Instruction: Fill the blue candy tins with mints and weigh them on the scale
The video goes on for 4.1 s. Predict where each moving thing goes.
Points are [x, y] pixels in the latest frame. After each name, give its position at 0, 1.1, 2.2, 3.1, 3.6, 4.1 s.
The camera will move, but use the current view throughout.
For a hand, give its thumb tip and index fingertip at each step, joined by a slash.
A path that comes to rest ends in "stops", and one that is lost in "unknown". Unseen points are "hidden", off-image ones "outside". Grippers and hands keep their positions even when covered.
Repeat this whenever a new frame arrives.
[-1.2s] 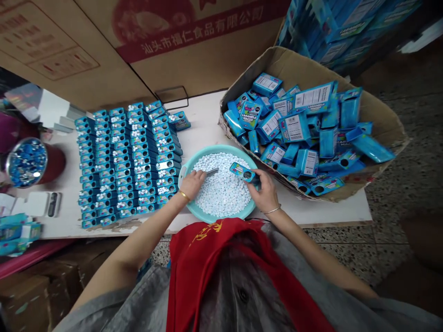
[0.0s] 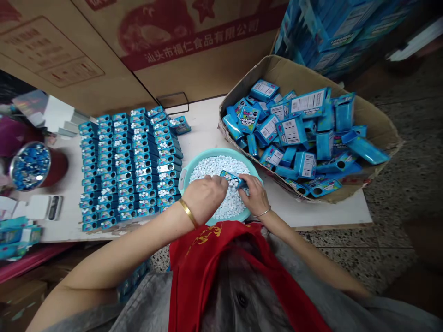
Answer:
narrow metal scoop: [226, 184] [223, 184] [221, 195] [223, 176] [181, 121] [188, 131]
blue candy tin: [233, 179] [235, 178] [244, 171] [224, 182] [181, 129] [179, 128]
blue candy tin: [232, 127] [232, 127] [232, 127] [232, 127] [223, 123] [250, 141]
left hand: [216, 189]/[220, 188] [211, 192]/[216, 185] [215, 201]/[217, 194] [210, 189]/[214, 171] [178, 133]/[177, 127] [185, 141]/[184, 133]
right hand: [242, 188]/[238, 177] [245, 186]/[241, 175] [247, 181]/[251, 171] [229, 188]/[225, 177] [215, 127]/[223, 116] [249, 138]/[253, 128]

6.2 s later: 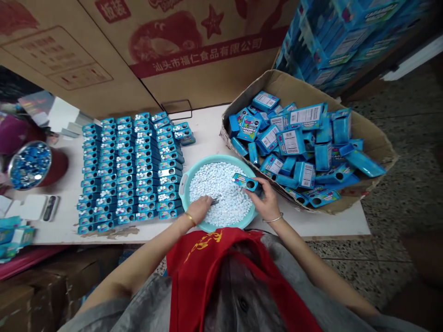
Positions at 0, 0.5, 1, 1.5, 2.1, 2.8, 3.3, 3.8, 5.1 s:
narrow metal scoop: [215, 201] [222, 194] [227, 190] [211, 189] [222, 190] [213, 181] [229, 194] [224, 187] [216, 194]
blue candy tin: [246, 183] [251, 179] [233, 188] [246, 182] [248, 181] [237, 185] [249, 179] [235, 186] [242, 184]
left hand: [209, 205]/[212, 204] [214, 201]/[216, 196] [215, 195]/[216, 196] [204, 192]/[208, 192] [212, 196]/[214, 190] [201, 189]/[203, 186] [228, 199]/[231, 195] [212, 193]/[215, 190] [209, 200]/[211, 195]
right hand: [247, 191]/[252, 181] [251, 189]/[256, 179] [239, 196]/[236, 185] [248, 190]/[251, 180] [249, 189]/[253, 179] [244, 194]/[242, 183] [250, 188]/[255, 177] [241, 193]/[239, 182] [245, 191]/[246, 181]

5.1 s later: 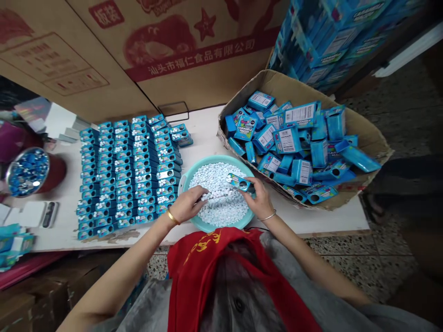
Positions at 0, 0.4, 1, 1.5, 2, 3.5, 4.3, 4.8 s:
narrow metal scoop: [215, 195] [223, 191] [225, 181] [182, 133] [196, 157] [222, 191] [204, 199] [224, 195]
blue candy tin: [240, 184] [229, 189] [226, 187] [184, 141] stops
blue candy tin: [287, 141] [287, 141] [287, 141] [280, 135] [272, 159] [238, 190] [239, 187] [250, 180]
left hand: [208, 201]/[210, 195] [213, 195]/[213, 196] [213, 186]/[215, 180] [179, 143]/[178, 137] [189, 165]/[191, 160] [211, 196]/[214, 191] [197, 201]/[201, 201] [219, 202]/[221, 196]
right hand: [243, 190]/[244, 180] [237, 196]/[232, 186] [228, 188]/[231, 173] [277, 131]/[288, 122] [283, 151]/[281, 146] [242, 198]/[241, 187] [246, 196]/[245, 185] [251, 191]/[256, 180]

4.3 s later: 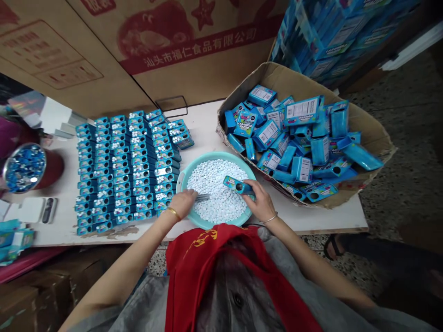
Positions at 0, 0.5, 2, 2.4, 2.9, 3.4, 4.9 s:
narrow metal scoop: [201, 197] [222, 193] [228, 192] [223, 191] [207, 180] [226, 194] [222, 194]
blue candy tin: [237, 185] [248, 178] [249, 179] [233, 188] [239, 186] [248, 179] [245, 177]
left hand: [194, 199]/[199, 198] [217, 200]/[219, 194] [219, 200]/[223, 193] [212, 195]/[216, 192] [199, 187]/[204, 184] [220, 200]/[223, 194] [213, 200]/[217, 195]
right hand: [244, 194]/[243, 183] [249, 190]/[254, 178] [252, 190]/[257, 179] [241, 195]/[240, 183] [245, 194]/[244, 182] [251, 190]/[256, 179] [248, 187]/[251, 176]

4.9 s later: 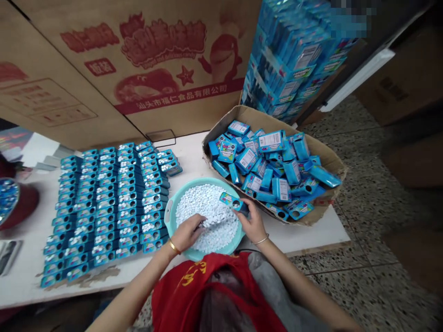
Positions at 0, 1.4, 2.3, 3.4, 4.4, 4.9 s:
narrow metal scoop: [213, 221] [173, 170] hidden hidden [211, 221] [222, 215]
blue candy tin: [233, 203] [173, 175] stops
blue candy tin: [227, 151] [227, 151] [245, 204] [223, 213] [230, 207] [224, 213]
left hand: [204, 229]/[208, 223] [171, 179]/[170, 172] [208, 212]/[214, 208] [209, 221]/[213, 217] [203, 231]/[206, 223] [209, 221]/[215, 216]
right hand: [237, 212]/[238, 202] [227, 153]/[239, 146] [245, 203]/[247, 192] [230, 221]/[223, 209] [236, 216]/[234, 204] [232, 221]/[224, 209]

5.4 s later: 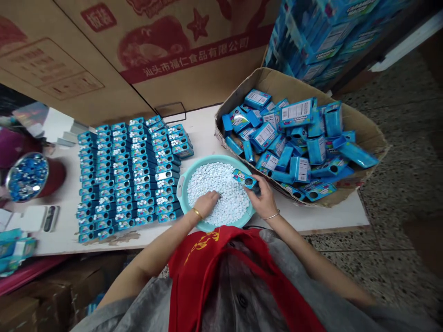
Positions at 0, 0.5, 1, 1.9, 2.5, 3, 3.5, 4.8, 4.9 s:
narrow metal scoop: [219, 196] [221, 194] [227, 187] [220, 198] [227, 183] [224, 192] [221, 193] [178, 146] [177, 149]
blue candy tin: [245, 180] [241, 183] [234, 187] [242, 181] [235, 184] [247, 176] [239, 182] [185, 151] [180, 155]
left hand: [214, 199]/[219, 196] [213, 202]/[215, 196] [214, 192]/[217, 192] [213, 204]/[216, 198] [214, 189]/[217, 188] [220, 200]/[226, 195] [213, 203]/[217, 195] [181, 159]/[177, 155] [178, 160]/[175, 157]
right hand: [247, 188]/[249, 177] [246, 192]/[244, 180] [242, 195]/[237, 183] [246, 190]/[246, 179] [242, 193]/[238, 181] [248, 185]/[252, 174] [246, 191]/[243, 179] [278, 182]/[270, 168] [275, 182]/[269, 171]

